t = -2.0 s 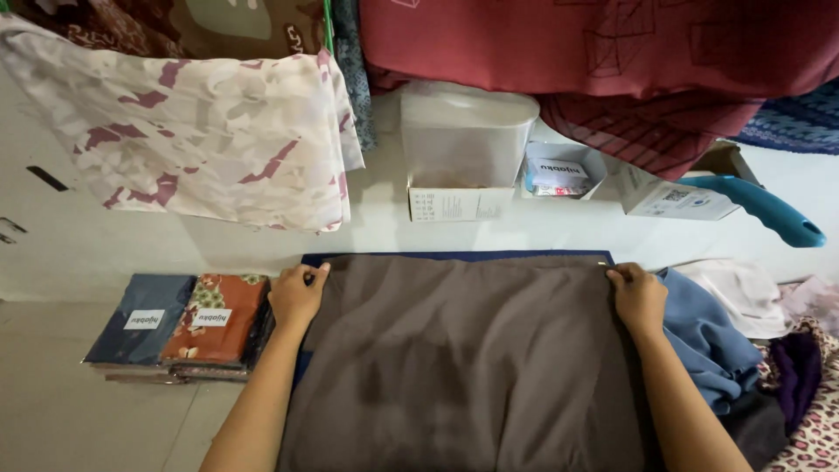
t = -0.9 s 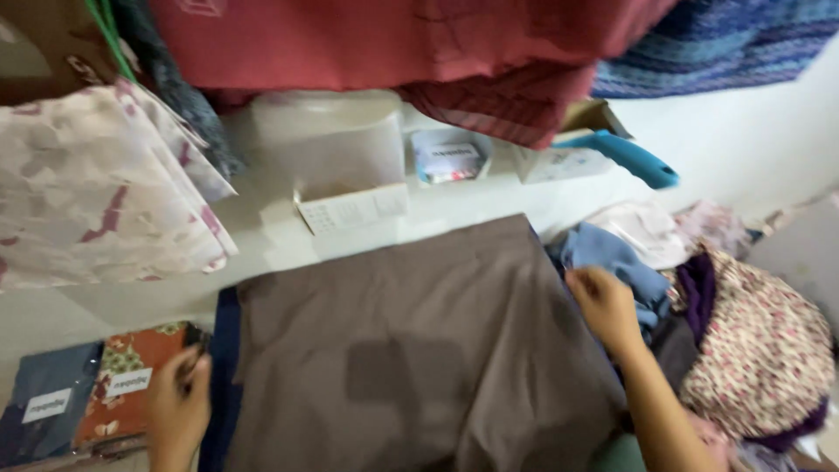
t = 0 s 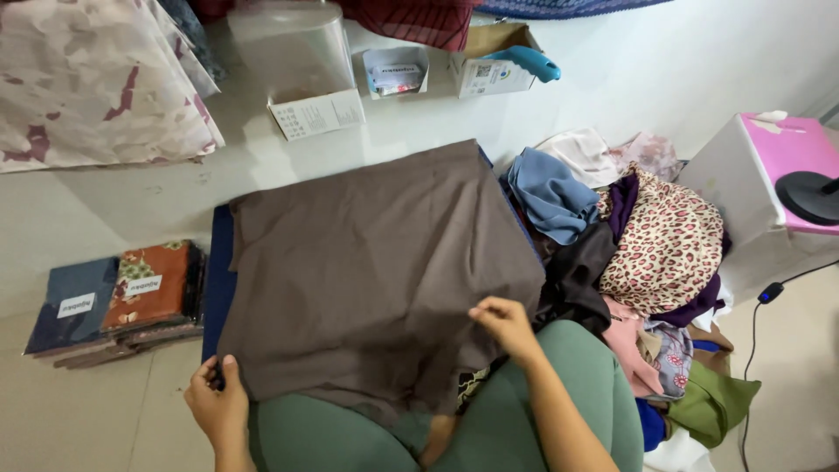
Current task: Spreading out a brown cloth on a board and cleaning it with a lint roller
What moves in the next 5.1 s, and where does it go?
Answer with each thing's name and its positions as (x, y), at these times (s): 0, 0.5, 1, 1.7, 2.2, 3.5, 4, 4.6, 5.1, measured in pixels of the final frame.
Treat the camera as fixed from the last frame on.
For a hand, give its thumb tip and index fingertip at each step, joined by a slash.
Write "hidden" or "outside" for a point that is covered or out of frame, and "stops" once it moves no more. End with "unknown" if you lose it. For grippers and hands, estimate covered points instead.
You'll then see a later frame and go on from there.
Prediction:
brown cloth: (374, 288) (374, 280) (377, 281) (375, 286) (380, 285) (392, 284) (399, 280) (398, 282) (385, 297)
left hand: (227, 359)/(213, 360) (244, 355)/(233, 362) (236, 355)/(241, 365) (230, 358)/(241, 370) (227, 362)/(231, 367) (237, 349)/(236, 351) (243, 347)/(254, 372) (241, 353)/(235, 359) (276, 271)/(261, 250)
right hand: (472, 311)/(479, 318) (540, 290)/(543, 299) (551, 277)/(553, 283) (536, 282)/(537, 284) (539, 282)/(543, 289) (562, 270)/(555, 277) (551, 273)/(549, 288) (564, 273)/(562, 278) (493, 205)/(497, 200)

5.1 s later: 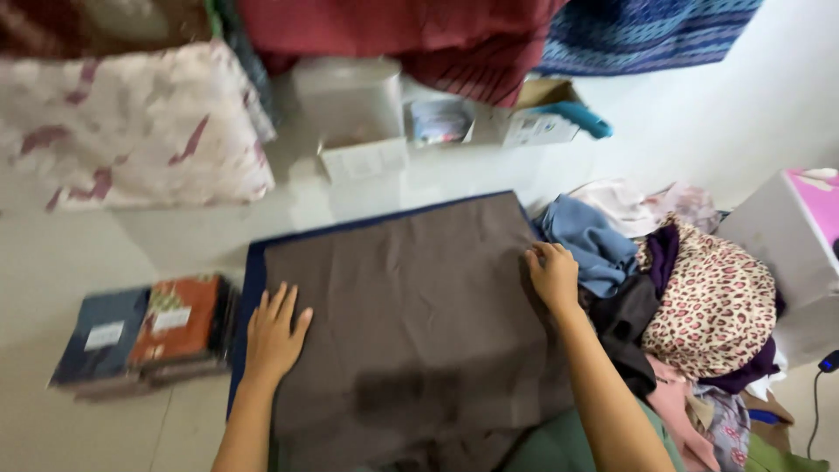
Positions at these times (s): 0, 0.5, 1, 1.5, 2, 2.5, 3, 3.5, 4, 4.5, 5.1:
brown cloth: (413, 341) (409, 310) (416, 316) (411, 311) (418, 312) (415, 310) (412, 310) (415, 311) (411, 312) (414, 303) (407, 298)
left hand: (309, 312)/(295, 290) (322, 312)/(296, 288) (305, 306)/(285, 291) (303, 308)/(279, 292) (320, 264)/(304, 247) (297, 250)/(293, 244) (284, 252)/(279, 251) (279, 265)/(277, 258) (269, 255)/(264, 254) (277, 234)/(266, 236) (281, 233)/(270, 236)
right hand: (528, 253)/(532, 248) (526, 235)/(530, 241) (533, 230)/(538, 228) (486, 251)/(487, 227) (469, 231)/(472, 213) (496, 202)/(497, 195) (502, 208)/(505, 204) (514, 211)/(508, 205) (510, 209)/(512, 202) (514, 202)/(518, 196) (509, 198)/(512, 184)

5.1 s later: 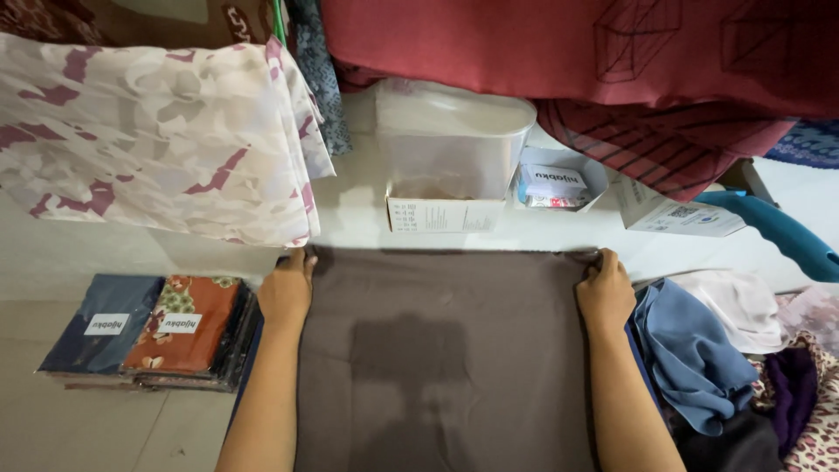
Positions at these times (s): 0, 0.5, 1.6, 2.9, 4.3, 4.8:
brown cloth: (446, 370) (444, 365) (452, 375) (451, 431) stops
left hand: (313, 256)/(300, 255) (310, 254)/(295, 256) (379, 294)/(361, 267) (239, 460)/(218, 451) outside outside
right hand: (596, 269)/(604, 254) (594, 268)/(600, 256) (576, 283)/(590, 262) outside/(682, 468) outside outside

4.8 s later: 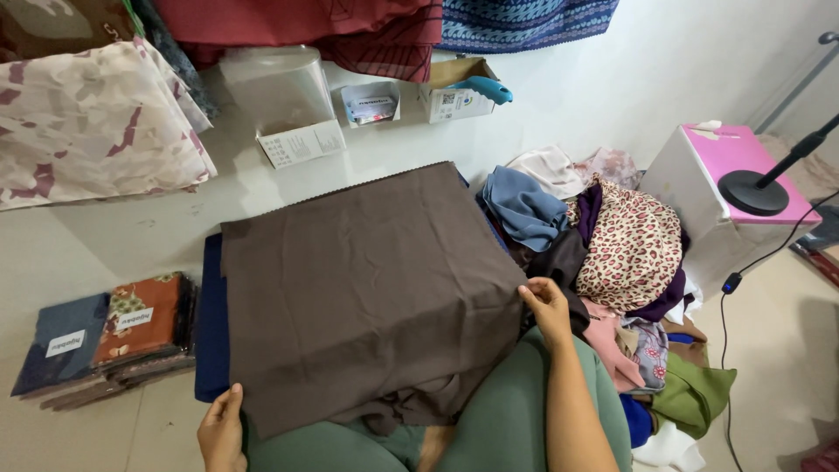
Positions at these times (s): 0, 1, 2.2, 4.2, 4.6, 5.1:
brown cloth: (367, 299) (368, 300) (384, 296) (366, 283) stops
blue lint roller: (477, 84) (477, 84) (477, 84) (317, 306) (238, 253) (267, 238)
left hand: (239, 383)/(241, 392) (241, 384)/(241, 390) (233, 388)/(236, 392) (256, 336)/(237, 317) stops
right hand: (521, 288)/(526, 286) (520, 289)/(525, 288) (532, 288)/(538, 280) (342, 324)/(323, 300) (254, 274)/(244, 254) unknown

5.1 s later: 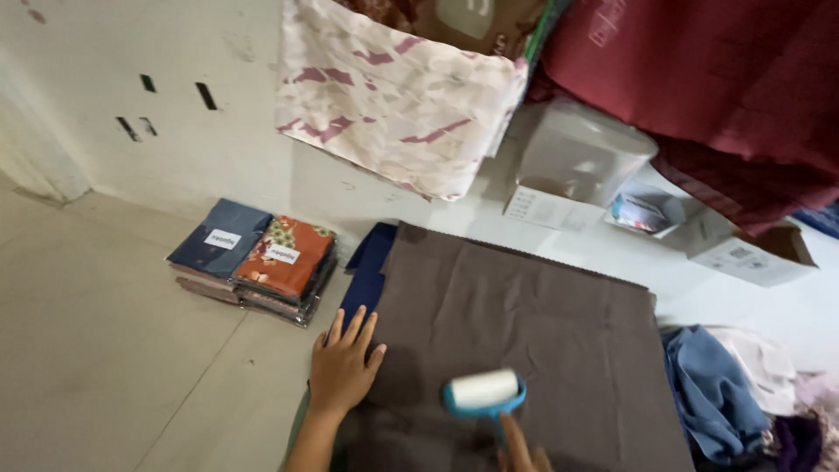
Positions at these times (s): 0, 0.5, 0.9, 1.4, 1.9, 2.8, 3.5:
blue lint roller: (436, 256) (467, 257) (505, 410) (523, 270) (551, 434) (580, 408) (608, 294)

